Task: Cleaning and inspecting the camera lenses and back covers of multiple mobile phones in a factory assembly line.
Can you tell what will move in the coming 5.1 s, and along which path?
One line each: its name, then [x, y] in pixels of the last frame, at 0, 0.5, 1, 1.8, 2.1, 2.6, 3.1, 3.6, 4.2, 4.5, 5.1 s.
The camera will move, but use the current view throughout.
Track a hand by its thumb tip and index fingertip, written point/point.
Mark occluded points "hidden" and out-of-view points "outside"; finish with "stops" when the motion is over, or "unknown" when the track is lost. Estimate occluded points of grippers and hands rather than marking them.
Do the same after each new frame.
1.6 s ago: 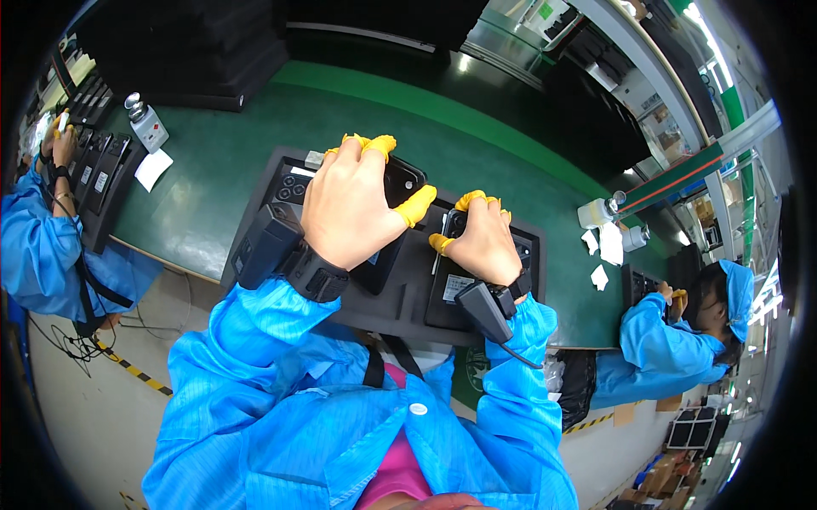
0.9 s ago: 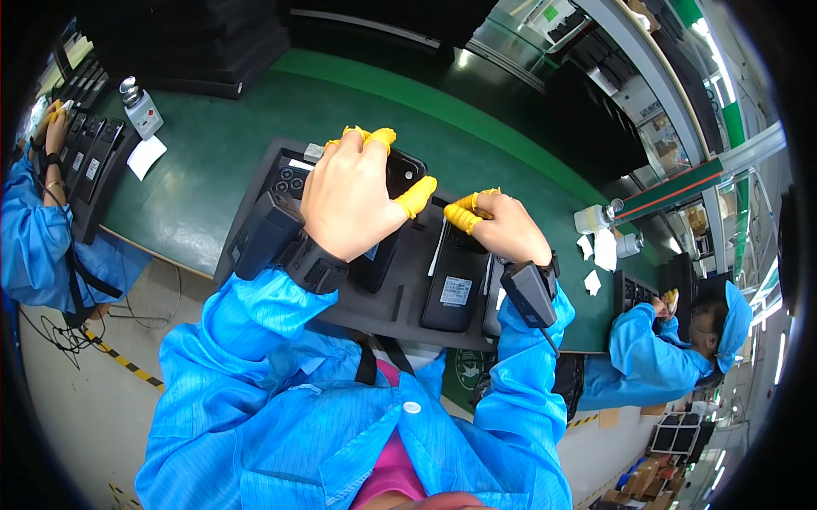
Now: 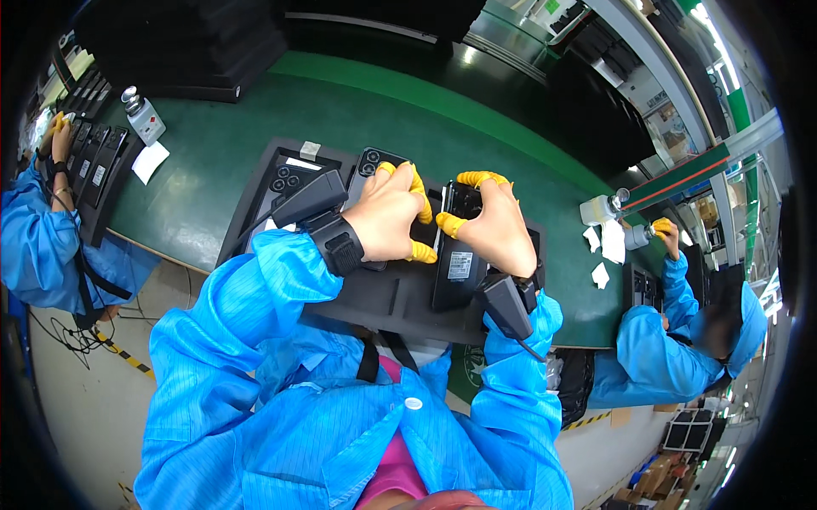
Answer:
dark gray smartphone: [373, 204] [373, 204] [373, 204] [368, 221] [371, 218] [379, 260] [372, 243] [362, 160] [376, 174] [367, 185] [362, 251]
dark gray smartphone: [458, 252] [468, 254] [475, 257] [452, 260] [462, 264] [466, 272] [471, 258] [534, 213] [511, 224] [493, 216] [433, 266]
left hand: [425, 256]/[418, 221] [422, 240]/[419, 229] [426, 238]/[401, 221] [406, 164]/[370, 143] [415, 164]/[379, 132] [395, 313]/[395, 187] [381, 292]/[407, 202] [298, 126]/[340, 138] [314, 135]/[354, 147] [385, 162]/[358, 97] [395, 219]/[369, 185]
right hand: [444, 220]/[465, 185] [458, 228]/[481, 189] [472, 231]/[502, 193] [431, 250]/[476, 210] [443, 257]/[498, 202] [427, 308]/[511, 214] [437, 280]/[482, 207] [561, 210]/[515, 199] [563, 215]/[533, 201] [469, 204]/[547, 162] [425, 228]/[458, 204]

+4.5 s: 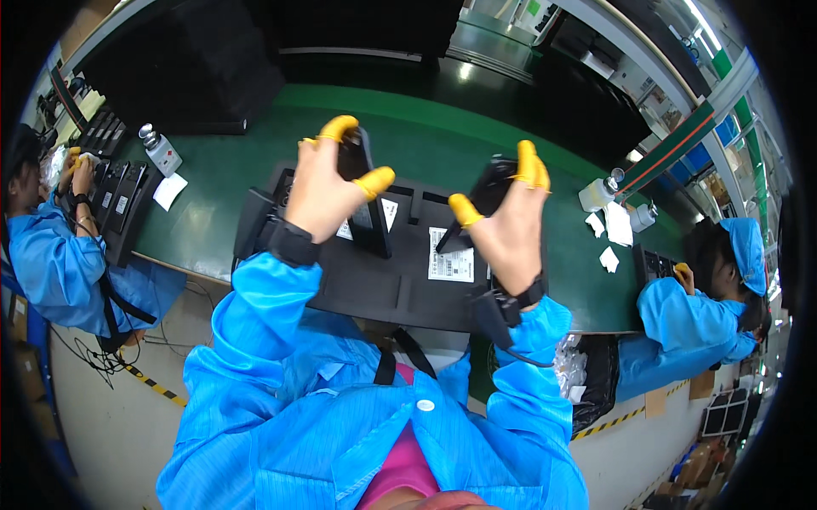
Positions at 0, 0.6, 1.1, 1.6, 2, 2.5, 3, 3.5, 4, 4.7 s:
black foam tray: [408, 251] [408, 251] [408, 251] [406, 252] [400, 196] [459, 145] [492, 145] stops
dark gray smartphone: [366, 198] [371, 262] [470, 137] stops
dark gray smartphone: [479, 207] [436, 268] [516, 154] stops
left hand: [377, 173]/[346, 119] [397, 226]/[369, 199] [226, 243]/[217, 235] [245, 263]/[234, 249] [248, 203]/[241, 186] [343, 138]/[337, 128] [383, 137]/[376, 127] [340, 46]/[318, 33] [442, 33]/[455, 22] [438, 21]/[444, 17]
right hand: [459, 202]/[524, 150] [425, 232]/[454, 207] [543, 298]/[555, 299] [536, 312]/[551, 305] [522, 250]/[535, 247] [554, 185]/[562, 183] [457, 238]/[449, 228] [451, 253]/[439, 240] [475, 259]/[465, 234] [490, 245]/[485, 222]

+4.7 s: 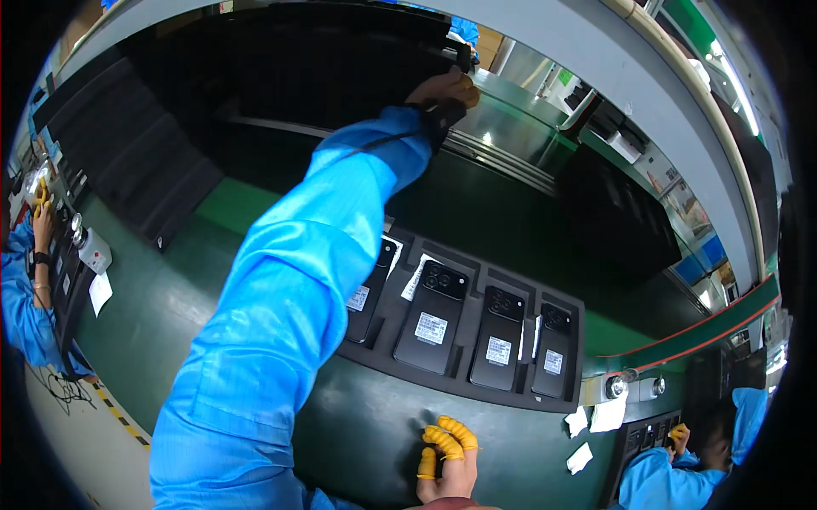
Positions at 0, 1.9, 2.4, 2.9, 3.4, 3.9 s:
black foam tray: hidden [388, 238] [267, 462] [317, 419] [322, 444] [324, 442]
left hand: [444, 91]/[454, 87] [283, 215]/[314, 204] [224, 474]/[234, 452] [171, 495]/[209, 481] [155, 348]/[161, 318] [156, 353]/[169, 313]
right hand: [428, 451]/[425, 432] [430, 448]/[466, 396] outside/[402, 490] [492, 496]/[487, 475] [519, 477]/[535, 454] [492, 474]/[513, 441]

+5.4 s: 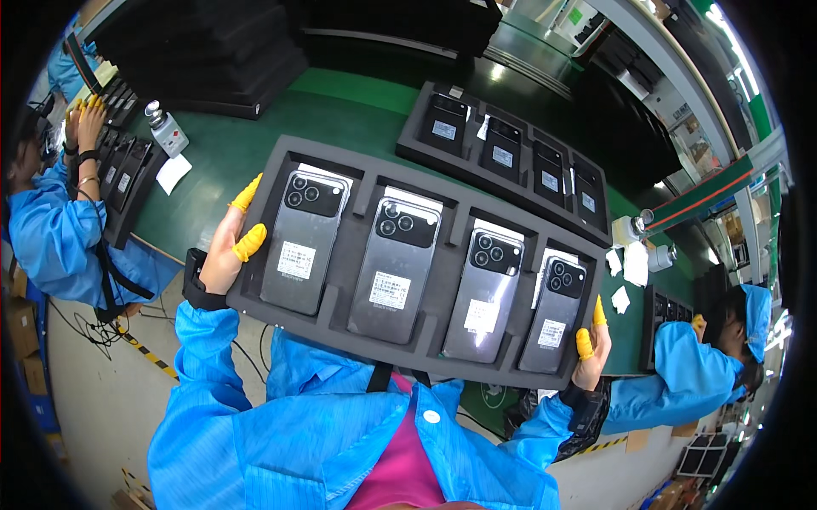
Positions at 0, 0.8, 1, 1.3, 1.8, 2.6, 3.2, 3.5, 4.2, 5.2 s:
dark gray smartphone: [303, 242] [312, 246] [310, 248] [311, 244] [324, 188] stops
dark gray smartphone: [396, 269] [396, 269] [396, 269] [396, 269] [396, 269] [406, 255] [411, 215] [412, 207] stops
dark gray smartphone: [484, 296] [484, 296] [484, 296] [484, 296] [484, 296] [488, 269] [490, 238] stops
dark gray smartphone: [554, 316] [547, 313] [546, 314] [550, 306] [549, 265] stops
small white wipe: [620, 300] [620, 300] [620, 300] [620, 300] [620, 300] [620, 300] [620, 300] [620, 300] [613, 303] [563, 183]
left hand: [264, 229]/[262, 179] [338, 198]/[338, 183] [346, 189]/[339, 177] [353, 189]/[341, 165] [406, 207]/[404, 186] [437, 218]/[426, 177] [432, 184]/[424, 146] [424, 264]/[448, 231] [406, 295]/[438, 293] [424, 323]/[460, 311]
right hand: [580, 329]/[590, 295] [544, 268]/[549, 260] [534, 267]/[546, 253] [533, 263]/[557, 230] [490, 243]/[499, 225] [461, 236]/[485, 193] [506, 261]/[519, 227] [616, 283]/[622, 270] [617, 303]/[617, 290] [573, 199]/[568, 182]

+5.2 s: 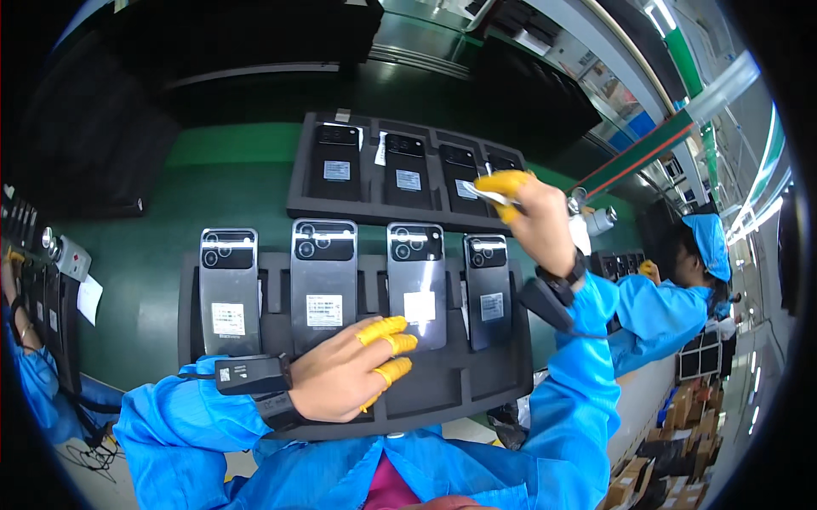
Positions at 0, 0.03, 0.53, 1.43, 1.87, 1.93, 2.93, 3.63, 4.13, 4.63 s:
small white wipe: [485, 194] [466, 184] [391, 165] [400, 200] [400, 196] [401, 193] [397, 164] [527, 208] [571, 278] [565, 286]
left hand: [378, 385]/[409, 365] [380, 388]/[411, 367] [391, 396]/[407, 367] [392, 393]/[409, 362] [394, 393]/[410, 360] [394, 392]/[411, 360] [394, 389]/[409, 356] [388, 382]/[403, 351] [372, 367]/[394, 339] [368, 356]/[390, 328]
right hand: [500, 207]/[491, 191] [488, 193]/[475, 178] [406, 166]/[392, 160] [411, 198]/[402, 189] [407, 192]/[401, 184] [407, 190]/[401, 183] [406, 167]/[405, 156] [532, 214]/[526, 199] [573, 282]/[572, 278] [565, 292]/[564, 272]

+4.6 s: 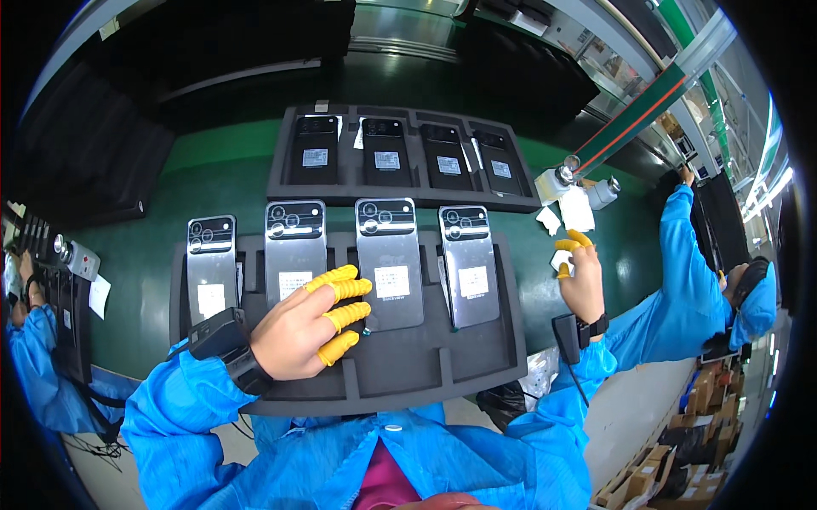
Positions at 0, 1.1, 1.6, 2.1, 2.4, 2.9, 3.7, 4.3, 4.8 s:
clear protective film: hidden hidden [470, 271] [470, 271] [469, 267] [539, 238] [413, 267] [332, 297] [269, 260]
left hand: [347, 338]/[366, 309] [154, 293]/[134, 261] [172, 331]/[165, 296] [282, 374]/[295, 323] [424, 378]/[452, 333] [445, 380]/[466, 325] [389, 400]/[385, 342] [405, 418]/[403, 350] [319, 447]/[315, 402]
right hand: [566, 270]/[564, 248] [515, 287]/[519, 284] [507, 308]/[518, 299] [466, 330]/[466, 317] [476, 302]/[475, 296] [560, 236]/[554, 227] [397, 302]/[402, 299] [324, 289]/[327, 270] [299, 317]/[299, 303]

